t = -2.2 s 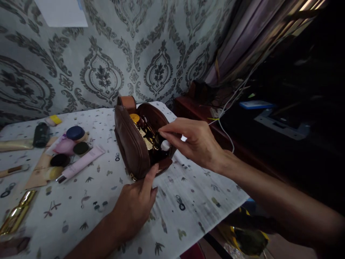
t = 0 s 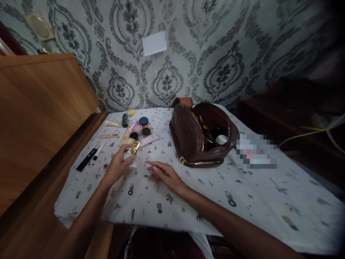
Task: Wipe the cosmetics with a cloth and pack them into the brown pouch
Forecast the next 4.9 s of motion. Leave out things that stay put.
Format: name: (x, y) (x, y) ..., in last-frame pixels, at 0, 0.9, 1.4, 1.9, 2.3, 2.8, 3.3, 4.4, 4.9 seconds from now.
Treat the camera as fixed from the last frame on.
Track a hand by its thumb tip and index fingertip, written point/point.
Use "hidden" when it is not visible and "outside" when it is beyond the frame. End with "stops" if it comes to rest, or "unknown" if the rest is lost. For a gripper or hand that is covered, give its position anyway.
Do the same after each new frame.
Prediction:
shiny gold cosmetic tube: (135, 149) (148, 154) (157, 157) (162, 155) (160, 161) (156, 165) (153, 165) (153, 166) (155, 159)
small white wiping cloth: (129, 157) (158, 167) (155, 163) (158, 165) (155, 168) (150, 168) (140, 157) (146, 170) (141, 154)
left hand: (134, 155)/(132, 147) (157, 158)/(159, 150) (154, 150)/(155, 145) (164, 169)/(159, 149) (160, 163)/(159, 164) (153, 157)/(153, 164) (139, 148)/(141, 148) (144, 149)/(148, 160) (143, 151)/(144, 152)
right hand: (151, 167)/(146, 163) (157, 174)/(155, 169) (156, 166)/(155, 165) (163, 157)/(157, 150) (163, 156)/(161, 155) (158, 164)/(159, 163) (159, 162)/(159, 160) (157, 168)/(160, 168) (163, 159)/(168, 164)

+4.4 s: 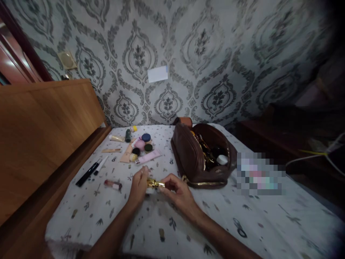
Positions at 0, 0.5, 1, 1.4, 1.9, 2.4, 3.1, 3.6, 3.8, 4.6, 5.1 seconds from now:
shiny gold cosmetic tube: (154, 183) (158, 175) (205, 171) (233, 146) (212, 155) hidden hidden hidden hidden hidden hidden
reddish lip gloss with pale pink cap: (113, 185) (113, 185) (113, 185) (113, 185) (113, 185) (113, 185) (113, 185) (113, 185) (113, 185) (117, 184) (150, 181)
small white wiping cloth: (148, 187) (143, 169) (168, 190) (210, 190) hidden hidden hidden (180, 192) (147, 186) (111, 186) (143, 184)
left hand: (146, 165)/(149, 176) (145, 166)/(146, 167) (171, 176)/(168, 173) (211, 187)/(216, 171) (210, 186)/(217, 170) (210, 188)/(217, 170) (208, 189)/(216, 170) (181, 189)/(185, 182) (146, 179)/(147, 173) (108, 190)/(115, 181) (142, 186)/(149, 175)
right hand: (158, 185)/(162, 186) (165, 176)/(169, 181) (216, 179)/(215, 171) (244, 145)/(240, 140) (211, 157)/(209, 156) (207, 169)/(209, 164) (214, 154)/(212, 158) (202, 170)/(196, 171) (180, 184)/(174, 185) (142, 201)/(138, 199) (152, 186)/(150, 180)

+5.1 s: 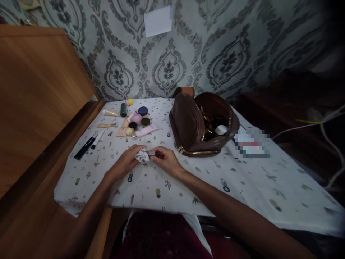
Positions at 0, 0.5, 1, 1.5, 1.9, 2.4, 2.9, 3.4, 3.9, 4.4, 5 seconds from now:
reddish lip gloss with pale pink cap: (148, 153) (156, 154) (151, 154) (146, 154) (150, 155) (148, 156) (147, 156) (147, 155) (149, 156) (145, 158) (150, 159)
small white wiping cloth: (142, 156) (150, 160) (145, 159) (140, 161) (142, 157) (154, 160) (138, 158) (140, 159) (143, 161) (135, 164) (145, 164)
left hand: (141, 158)/(147, 148) (146, 156)/(153, 154) (143, 163)/(149, 154) (135, 162)/(139, 161) (138, 156)/(144, 149) (154, 164)/(157, 153) (139, 155)/(140, 156) (139, 158)/(144, 158) (140, 161)/(145, 161) (133, 164)/(138, 163) (137, 167)/(147, 166)
right hand: (150, 157)/(149, 153) (154, 158)/(155, 157) (151, 157)/(153, 155) (150, 157)/(150, 151) (151, 158)/(151, 155) (159, 160)/(156, 159) (150, 160)/(150, 157) (149, 159)/(148, 150) (150, 161)/(147, 154) (149, 158)/(147, 154) (149, 162)/(146, 155)

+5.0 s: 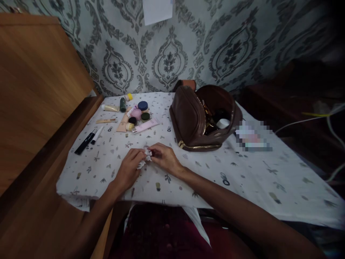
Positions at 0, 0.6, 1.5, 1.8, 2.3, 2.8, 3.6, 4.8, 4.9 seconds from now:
reddish lip gloss with pale pink cap: (150, 153) (146, 153) (142, 160) (142, 160) (144, 158) (146, 152) (262, 105) hidden hidden
small white wiping cloth: (144, 158) (140, 161) (128, 166) (132, 165) (132, 163) (130, 156) (210, 154) stops
left hand: (137, 161)/(147, 160) (137, 163)/(143, 161) (131, 163)/(133, 162) (136, 163)/(138, 162) (138, 163)/(139, 159) (137, 151)/(131, 148) (214, 156)/(215, 131) (203, 156)/(218, 137) (203, 156)/(218, 137)
right hand: (149, 156)/(146, 150) (148, 157)/(145, 146) (144, 160)/(144, 159) (144, 163)/(143, 156) (145, 162)/(146, 157) (148, 157)/(151, 151) (273, 108)/(282, 92) (218, 135)/(217, 137) (217, 136)/(216, 136)

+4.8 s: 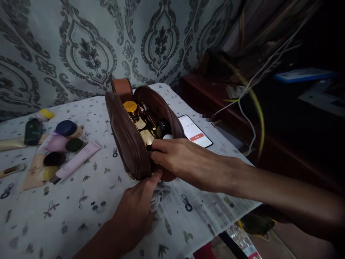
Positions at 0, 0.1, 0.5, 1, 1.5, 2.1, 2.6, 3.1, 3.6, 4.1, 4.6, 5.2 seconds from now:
white and pink printed cream tube: (49, 140) (49, 140) (49, 140) (49, 140) (49, 140) (49, 140) (49, 140) (49, 140) (49, 140) (49, 140) (50, 139) (7, 158)
small white wiping cloth: (157, 197) (157, 198) (156, 197) (153, 201) (132, 213) (65, 243) (17, 237) (17, 215) (18, 197) (18, 181) outside outside
left hand: (153, 196)/(161, 168) (153, 195)/(161, 168) (151, 194)/(160, 168) (153, 198)/(155, 167) (130, 220)/(136, 195) (67, 242)/(76, 225) (21, 232)/(32, 217) (40, 190)/(43, 171) (38, 192)/(42, 173) (19, 182)/(32, 169) (40, 149)/(41, 147) outside
right hand: (161, 162)/(161, 166) (161, 163)/(159, 165) (160, 160)/(160, 163) (176, 157)/(173, 160) (169, 184)/(158, 179) (97, 231)/(95, 240) (80, 232)/(80, 235) (88, 226)/(83, 235) (87, 227)/(84, 234) (88, 227)/(82, 236) (90, 230)/(80, 241) (73, 231)/(73, 215)

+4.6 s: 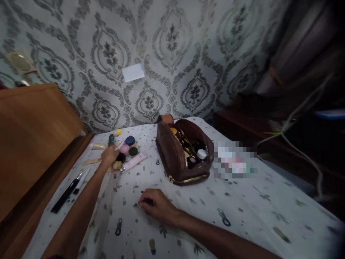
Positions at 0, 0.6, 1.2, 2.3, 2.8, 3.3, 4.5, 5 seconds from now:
white and pink printed cream tube: (120, 146) (113, 148) (137, 182) (134, 186) (132, 186) (132, 190) (174, 198) (218, 140)
small white wiping cloth: (106, 160) (103, 153) (120, 182) (120, 182) (121, 191) (121, 201) (150, 191) (166, 180)
left hand: (119, 150)/(117, 149) (109, 150)/(106, 152) (124, 177)/(123, 171) (120, 171)/(121, 175) unknown
right hand: (143, 206)/(138, 209) (139, 196)/(137, 189) (146, 183)/(144, 179) (142, 193)/(142, 186) (144, 192)/(141, 185) (147, 187)/(147, 183) (182, 182)/(173, 168) (229, 129)/(236, 126)

